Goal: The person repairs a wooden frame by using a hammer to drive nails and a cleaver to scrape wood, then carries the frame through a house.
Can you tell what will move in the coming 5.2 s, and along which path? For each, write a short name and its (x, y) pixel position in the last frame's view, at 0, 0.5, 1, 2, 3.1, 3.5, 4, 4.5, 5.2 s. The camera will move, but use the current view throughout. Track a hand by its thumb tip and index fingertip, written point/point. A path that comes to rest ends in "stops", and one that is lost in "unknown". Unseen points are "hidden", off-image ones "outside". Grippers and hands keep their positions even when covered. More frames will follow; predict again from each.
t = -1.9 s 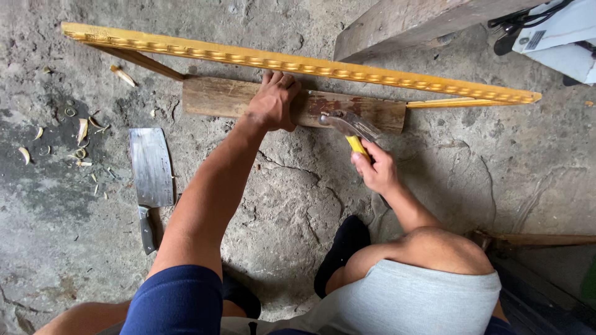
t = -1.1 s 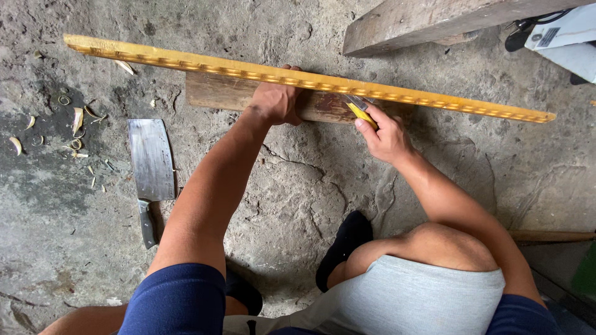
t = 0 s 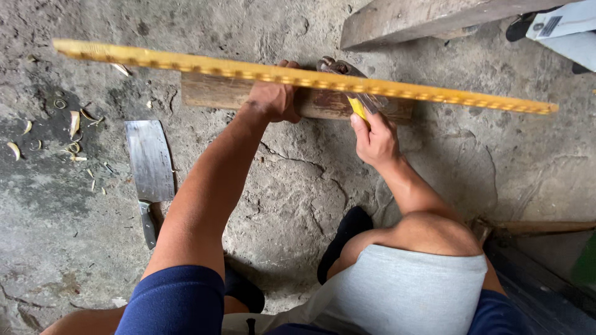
claw hammer with yellow and black handle: (359, 108) (359, 114) (362, 114) (359, 115) (359, 111) (355, 116) (363, 116) (368, 119) (365, 115)
left hand: (297, 113)/(295, 81) (302, 104)/(298, 85) (300, 115)/(309, 81) (298, 112)/(308, 80) (304, 104)/(307, 77) (302, 118)/(306, 76) (304, 117)/(304, 85) (301, 122)/(305, 77) (301, 115)/(306, 83)

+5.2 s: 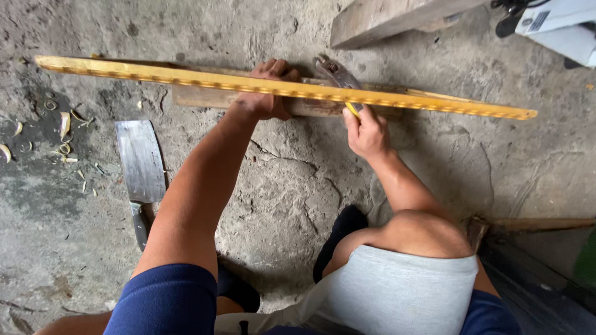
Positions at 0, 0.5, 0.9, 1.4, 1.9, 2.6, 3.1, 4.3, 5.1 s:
gold wooden frame with attached plank: (298, 94) (293, 94) (294, 94) (293, 92) (295, 95) (301, 99) (305, 94) (334, 139) (348, 144)
claw hammer with yellow and black handle: (352, 109) (352, 110) (352, 111) (338, 109) (340, 102) (339, 106) (354, 149) (340, 165) (340, 165)
left hand: (289, 112)/(294, 80) (289, 123)/(294, 76) (291, 117)/(291, 81) (297, 108)/(290, 76) (289, 121)/(295, 76) (293, 118)/(297, 75) (287, 118)/(294, 74) (318, 174)/(317, 134) (336, 188)/(327, 136)
right hand: (347, 110)/(349, 105) (348, 117)/(349, 106) (347, 115)/(347, 103) (335, 112)/(336, 100) (339, 109)/(338, 106) (338, 115)/(341, 98) (347, 151)/(347, 134) (363, 131)/(354, 122) (368, 142)/(358, 128)

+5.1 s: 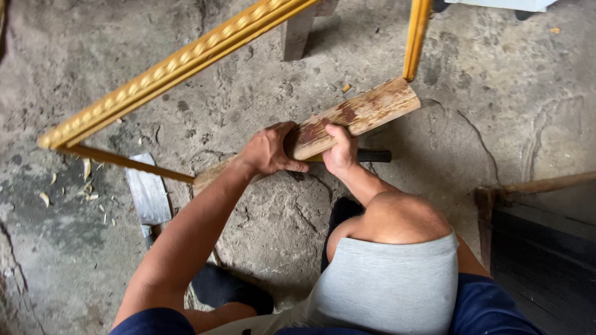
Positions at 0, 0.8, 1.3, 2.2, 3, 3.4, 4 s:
gold wooden frame with attached plank: (312, 133) (299, 141) (297, 143) (302, 124) (288, 87) (297, 98) (275, 186)
left hand: (306, 172)/(292, 131) (259, 64)/(231, 52) (254, 67)/(222, 60) (284, 91)/(256, 86) (300, 187)/(301, 174) (285, 140)/(281, 137) (154, 74)/(144, 56)
right hand: (330, 127)/(321, 119) (322, 134)/(316, 111) (311, 139)/(315, 107) (316, 129)/(321, 100) (321, 98)/(321, 84) (324, 107)/(322, 98) (304, 180)/(284, 168)

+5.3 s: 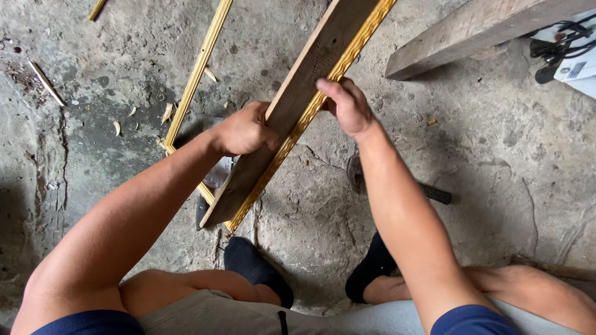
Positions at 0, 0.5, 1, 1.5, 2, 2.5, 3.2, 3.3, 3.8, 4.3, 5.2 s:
gold wooden frame with attached plank: (298, 100) (313, 119) (314, 126) (311, 125) (320, 129) (322, 135) (310, 136) (310, 134) (312, 131) stops
left hand: (274, 144)/(276, 138) (293, 145)/(287, 151) (294, 151)/(284, 155) (296, 147)/(295, 146) (266, 87)/(230, 52) (221, 79)/(212, 74) (261, 113)/(243, 74) (303, 149)/(294, 112) (322, 142)/(325, 132) (322, 140)/(319, 132) (321, 139)/(316, 133)
right hand: (317, 91)/(305, 95) (365, 73)/(332, 75) (358, 84)/(331, 105) (351, 79)/(323, 88) (324, 101)/(322, 92) (320, 106)/(319, 106) (309, 108)/(308, 117) (309, 105)/(307, 115) (307, 106)/(311, 114) (309, 107)/(309, 116) (311, 108)/(308, 116)

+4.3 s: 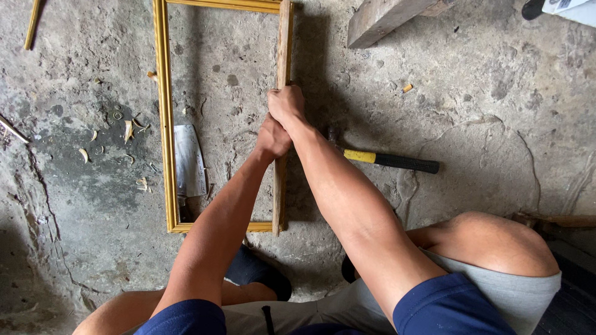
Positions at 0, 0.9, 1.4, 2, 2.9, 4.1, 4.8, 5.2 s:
gold wooden frame with attached plank: (281, 115) (283, 114) (283, 114) (289, 118) (297, 96) (277, 103) (275, 108) (264, 120)
left hand: (294, 126)/(291, 118) (293, 125)/(288, 119) (294, 124)/(285, 120) (300, 133)/(278, 107) (298, 116)/(273, 120) (268, 109)/(256, 98) (255, 110)/(249, 101) (243, 111)/(244, 108)
right hand: (275, 94)/(278, 103) (276, 94)/(275, 103) (276, 93)/(277, 101) (285, 90)/(284, 95) (305, 80)/(287, 47) (291, 84)/(282, 56) (284, 78)/(276, 74) (278, 84)/(268, 90)

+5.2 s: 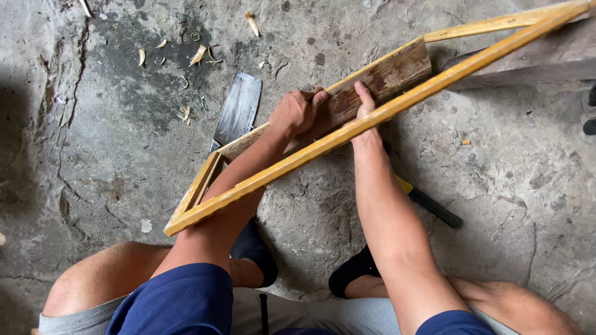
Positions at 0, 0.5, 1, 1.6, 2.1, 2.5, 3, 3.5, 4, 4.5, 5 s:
gold wooden frame with attached plank: (331, 109) (325, 108) (267, 92) (194, 127) (184, 165) (184, 175) (179, 205) (187, 205) (187, 203) (188, 193) (190, 214)
claw hammer with yellow and black handle: (406, 187) (406, 187) (406, 187) (393, 182) (272, 183) (208, 226) (110, 275) stops
small nail: hidden hidden hidden hidden hidden hidden hidden hidden (213, 179) (185, 169) (178, 163)
left hand: (326, 91)/(321, 89) (319, 94)/(317, 98) (238, 81)/(236, 84) (173, 117)/(176, 123) (168, 155)/(177, 159) (166, 170)/(175, 170) (165, 211)/(178, 213) (173, 211)/(179, 210) (177, 209)/(178, 211) (184, 184)/(171, 178) (185, 164)/(181, 159)
right hand: (358, 83)/(342, 84) (355, 84)/(352, 80) (358, 117)/(363, 117) (390, 186)/(399, 153) (295, 172)/(297, 158) (270, 187)/(261, 173) (236, 207)/(234, 199) (227, 209)/(230, 204) (215, 180)/(211, 172) (186, 168)/(184, 163) (170, 162)/(166, 159)

